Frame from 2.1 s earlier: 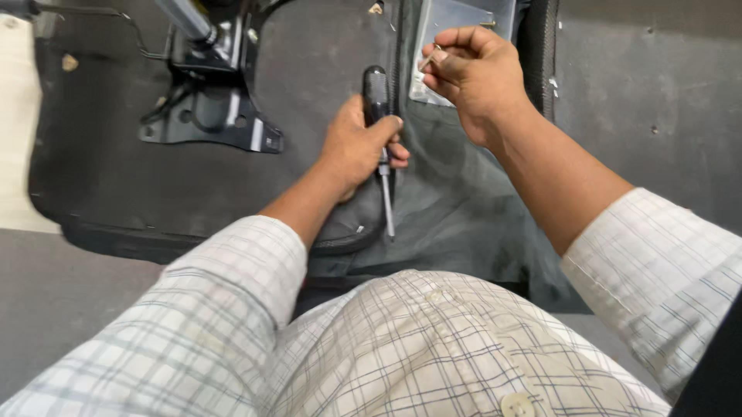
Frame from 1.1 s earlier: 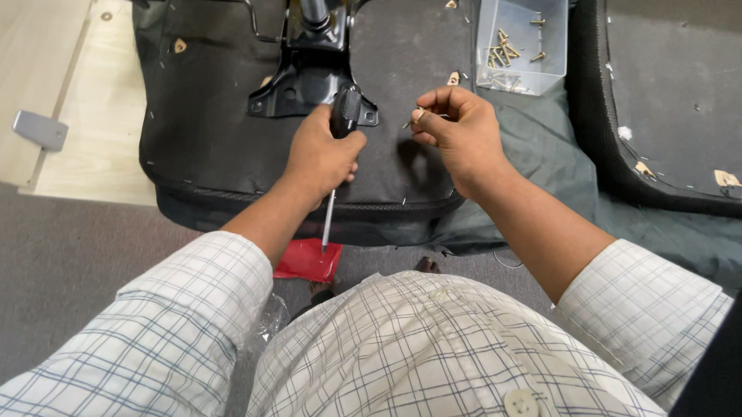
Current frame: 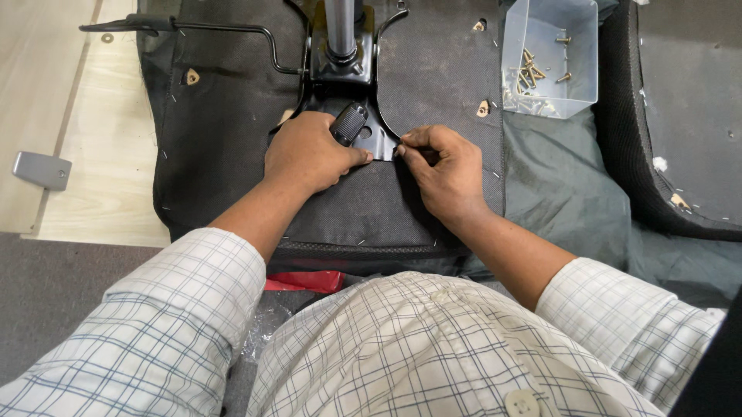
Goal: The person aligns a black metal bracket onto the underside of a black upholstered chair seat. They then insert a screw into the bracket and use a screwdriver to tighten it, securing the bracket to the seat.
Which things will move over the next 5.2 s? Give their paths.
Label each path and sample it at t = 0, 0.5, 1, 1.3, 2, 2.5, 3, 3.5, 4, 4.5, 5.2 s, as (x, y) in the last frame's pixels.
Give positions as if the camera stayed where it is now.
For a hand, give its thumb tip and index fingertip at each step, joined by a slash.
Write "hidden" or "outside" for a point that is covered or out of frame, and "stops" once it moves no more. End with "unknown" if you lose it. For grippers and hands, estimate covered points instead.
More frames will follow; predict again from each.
black-handled screwdriver: (342, 136) (347, 125) (347, 126) (351, 124) (330, 135) (365, 144) (461, 101) (441, 72) (426, 77) (421, 83) (408, 82)
brass screw: (398, 152) (407, 137) (403, 136) (402, 135) (403, 136) (397, 134) (390, 131) (384, 128) (383, 132) stops
left hand: (371, 158)/(345, 157) (372, 146)/(348, 142) (372, 145)/(345, 142) (375, 143)/(350, 139) (357, 142)/(341, 136) (366, 89)/(385, 106) (392, 144)/(393, 114) (387, 133)/(383, 125) (385, 136)/(377, 107) (387, 135)/(381, 118) (387, 141)/(380, 122)
right hand: (404, 150)/(410, 143) (413, 133)/(419, 130) (409, 139)/(411, 135) (406, 138)/(409, 136) (409, 145)/(413, 119) (381, 146)/(388, 129) (460, 95)/(519, 35) (454, 53)/(481, 35) (437, 66)/(461, 38) (432, 72)/(445, 44) (446, 46)/(437, 48)

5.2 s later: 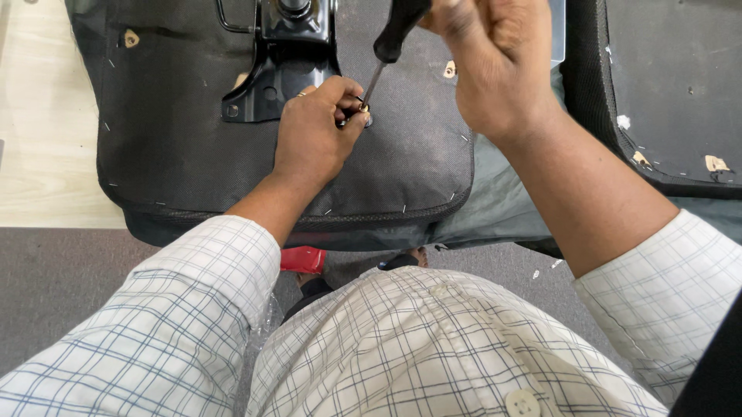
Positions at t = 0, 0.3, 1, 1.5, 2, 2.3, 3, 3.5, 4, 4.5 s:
black-handled screwdriver: (390, 45) (375, 46) (382, 51) (382, 56) (389, 46) (389, 37) (409, 46) (422, 34) (430, 62) (431, 45)
brass screw: (364, 110) (363, 110) (363, 114) (365, 115) (367, 117) (367, 118) (387, 98) (395, 89) (410, 105) (401, 95)
left hand: (367, 116)/(359, 95) (366, 121)/(359, 96) (369, 124)/(363, 105) (371, 121)/(365, 109) (372, 125)/(364, 115) (371, 126)/(363, 115) (372, 149)/(381, 109) (369, 146)/(380, 109) (376, 147)/(375, 114) (374, 141)/(378, 107)
right hand: (431, 3)/(421, 6) outside/(408, 7) outside/(421, 14) outside/(413, 11) (393, 18)/outside (386, 26)/outside (425, 38)/(434, 6) (404, 41)/(451, 9) (444, 50)/(457, 34) (420, 58)/(460, 28)

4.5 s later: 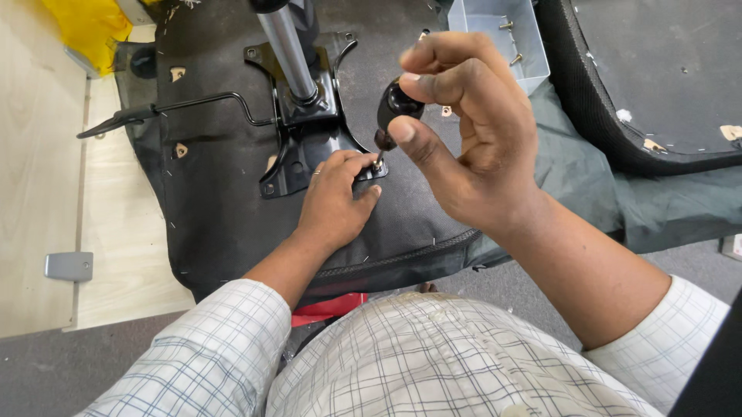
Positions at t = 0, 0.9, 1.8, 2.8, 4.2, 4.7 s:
right hand: (387, 131)/(417, 99) (384, 124)/(410, 99) (408, 120)/(420, 100) (396, 126)/(417, 113) (395, 119)/(407, 97) (395, 113)/(407, 96)

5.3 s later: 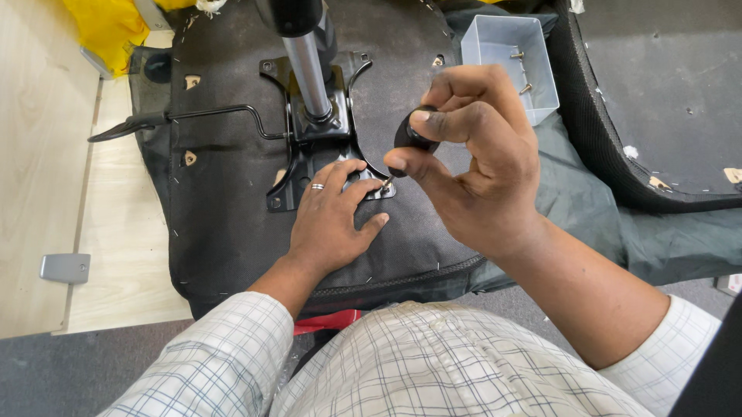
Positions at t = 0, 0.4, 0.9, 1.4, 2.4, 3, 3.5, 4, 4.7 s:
right hand: (390, 152)/(419, 124) (397, 154)/(424, 122) (396, 159)/(428, 134) (400, 155)/(430, 129) (419, 157)/(426, 132) (399, 166)/(426, 147) (411, 163)/(441, 147) (404, 167)/(437, 143) (398, 153)/(426, 141)

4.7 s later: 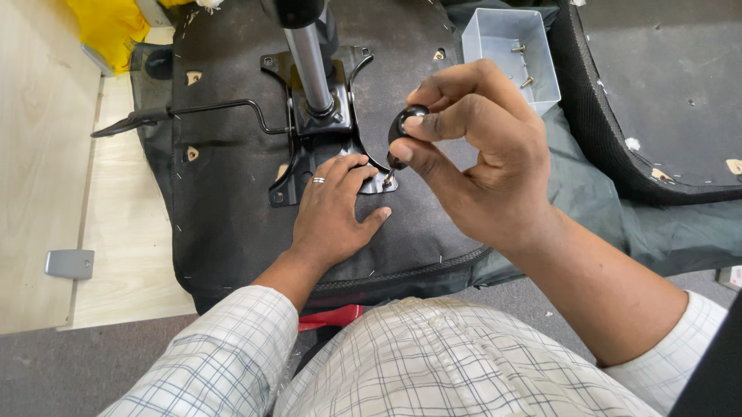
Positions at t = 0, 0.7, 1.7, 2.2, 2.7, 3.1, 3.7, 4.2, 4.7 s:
right hand: (395, 144)/(423, 131) (398, 145)/(412, 133) (402, 148)/(420, 127) (408, 160)/(435, 137) (408, 147)/(429, 139) (393, 156)/(425, 136) (389, 166)/(423, 139) (401, 148)/(428, 129) (384, 175)/(413, 144)

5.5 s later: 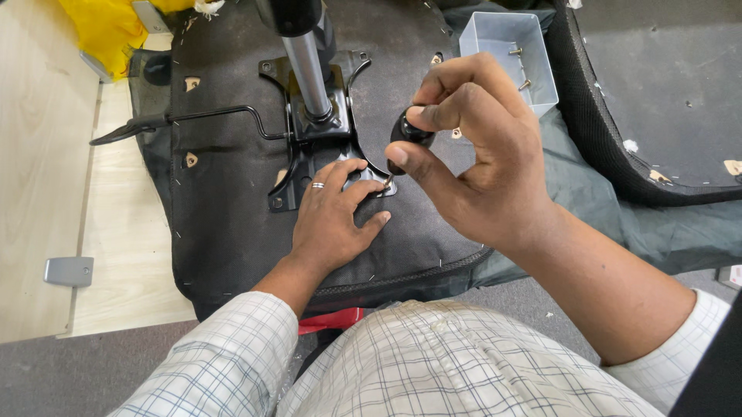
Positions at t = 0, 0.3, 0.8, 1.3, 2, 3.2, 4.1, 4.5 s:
right hand: (396, 141)/(421, 124) (396, 137)/(414, 132) (405, 134)/(422, 125) (400, 137)/(417, 128) (383, 140)/(407, 123) (390, 143)/(424, 114) (397, 123)/(418, 109) (405, 139)/(410, 128)

